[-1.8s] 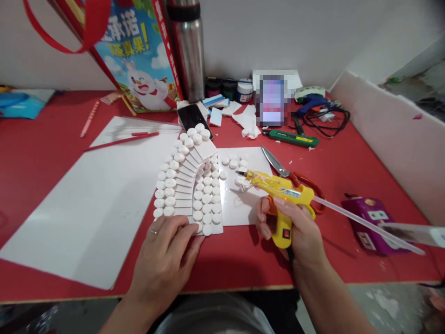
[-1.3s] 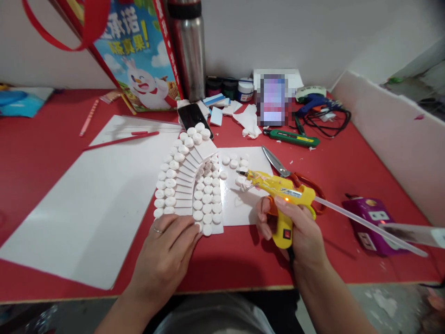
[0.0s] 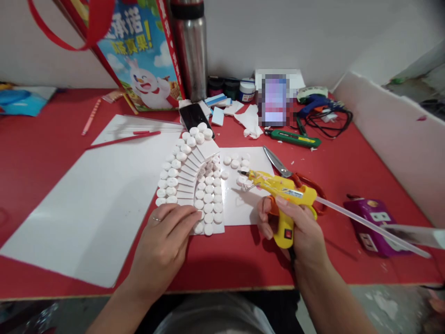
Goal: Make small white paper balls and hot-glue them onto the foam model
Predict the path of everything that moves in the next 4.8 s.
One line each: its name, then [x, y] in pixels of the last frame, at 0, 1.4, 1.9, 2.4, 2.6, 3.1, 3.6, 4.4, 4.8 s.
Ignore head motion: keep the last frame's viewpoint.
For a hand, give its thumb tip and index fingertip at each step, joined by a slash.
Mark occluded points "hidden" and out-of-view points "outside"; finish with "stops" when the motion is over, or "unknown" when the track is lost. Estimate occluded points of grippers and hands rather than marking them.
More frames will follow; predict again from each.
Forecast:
yellow hot glue gun: [286, 195] [287, 194] [295, 198] [296, 197] [296, 197] [295, 197] [325, 200] [329, 205] [329, 205]
left hand: [187, 222]/[201, 214] [184, 219]/[201, 216] [179, 228]/[189, 221] [191, 235]/[204, 228] [189, 236]/[203, 229] [192, 237]/[203, 230] [168, 207]/[178, 194] [245, 157]/[252, 158] [248, 160]/[250, 163]
right hand: [275, 198]/[267, 212] [275, 197]/[267, 211] [286, 201]/[277, 212] [287, 202]/[277, 214] [287, 200]/[276, 212] [286, 200]/[275, 213] [313, 198]/[300, 209] [318, 204]/[301, 212] [319, 204]/[300, 211]

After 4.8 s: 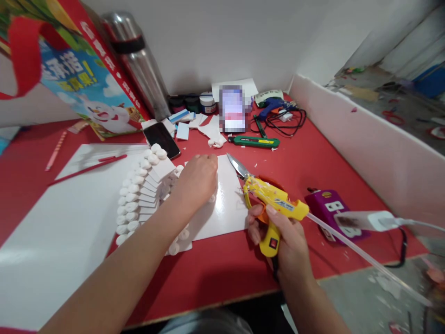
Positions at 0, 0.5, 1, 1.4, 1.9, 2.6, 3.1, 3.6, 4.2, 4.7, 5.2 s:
yellow hot glue gun: [277, 204] [275, 212] [240, 250] [242, 251] [244, 250] [245, 251] [245, 250] [239, 218] [242, 219] stops
small white paper ball: hidden [168, 213] [171, 228] [173, 224] [177, 225] [176, 223] [176, 224] [177, 250] [186, 246] stops
left hand: [210, 170]/[213, 172] [166, 217]/[166, 207] [169, 230]/[173, 219] [169, 227]/[174, 218] [173, 229]/[178, 219] [172, 227]/[176, 217] [173, 227]/[175, 217] [174, 259]/[176, 248] [184, 248]/[182, 250] [180, 253]/[178, 247] [178, 247]/[182, 244]
right hand: [267, 205]/[255, 214] [261, 217]/[250, 222] [220, 262]/[217, 264] [220, 264]/[231, 297] [222, 262]/[235, 306] [221, 263]/[237, 303] [222, 261]/[237, 304] [230, 223]/[230, 246] [232, 226]/[232, 246] stops

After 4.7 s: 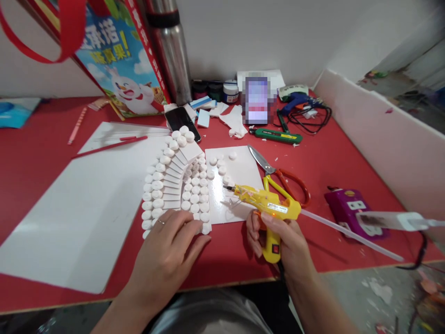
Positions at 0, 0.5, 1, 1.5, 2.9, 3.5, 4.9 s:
small white paper ball: [207, 228] [207, 228] [207, 228] [207, 228] [207, 228] [207, 228] [180, 234]
left hand: [203, 233]/[203, 228] [200, 229]/[205, 226] [187, 238]/[191, 225] [197, 241]/[203, 225] [170, 241]/[181, 226] [164, 233]/[150, 211] [170, 176]/[130, 130]
right hand: [260, 213]/[257, 230] [261, 213]/[256, 229] [261, 213]/[257, 230] [260, 212]/[256, 229] [261, 212]/[256, 228] [264, 208]/[254, 217] [263, 207]/[252, 213]

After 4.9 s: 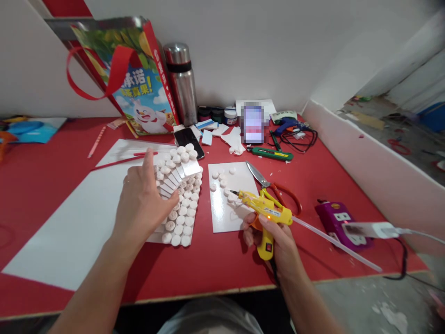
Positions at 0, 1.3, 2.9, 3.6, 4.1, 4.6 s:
yellow hot glue gun: [267, 211] [268, 212] [282, 211] [281, 209] [279, 210] [277, 209]
white foam staircase model: [175, 194] [150, 197] stops
small white paper ball: [186, 240] [152, 250] hidden [174, 241] stops
small white paper ball: hidden [196, 215] [226, 190] [219, 200] stops
left hand: [178, 188]/[149, 149] [158, 184]/[133, 144] [222, 185]/[227, 187] [138, 152]/[136, 143] [157, 172]/[162, 171] [152, 176]/[158, 174]
right hand: [259, 215]/[250, 221] [261, 215]/[251, 220] [273, 213]/[262, 215] [273, 212]/[262, 215] [271, 211]/[260, 214] [270, 211]/[259, 214]

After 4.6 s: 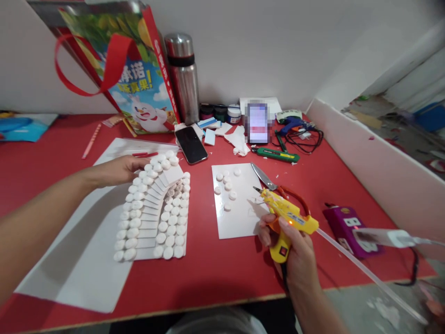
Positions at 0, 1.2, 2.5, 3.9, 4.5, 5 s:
white foam staircase model: [152, 208] [155, 209] [146, 203] [159, 199] [163, 199] [164, 189]
small white paper ball: [179, 251] [192, 236] [187, 169] [198, 172] [201, 172] [206, 173]
left hand: [152, 179]/[159, 176] [139, 182]/[146, 178] [129, 228]/[110, 221] [137, 225]/[118, 203] [146, 232]/[115, 207] [130, 218]/[117, 196]

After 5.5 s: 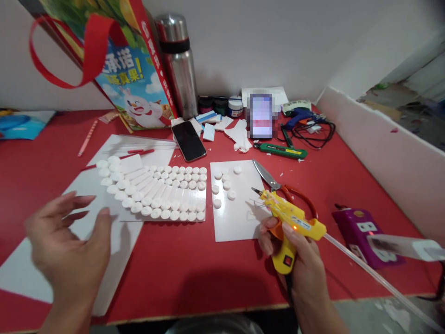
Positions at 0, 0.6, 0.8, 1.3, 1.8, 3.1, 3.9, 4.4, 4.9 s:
small white paper ball: [217, 203] [217, 202] [194, 198] [200, 197] [204, 198] stops
small white paper ball: [216, 189] [216, 189] [216, 189] [216, 189] [216, 189] [216, 189] [216, 190] [202, 191] [203, 192]

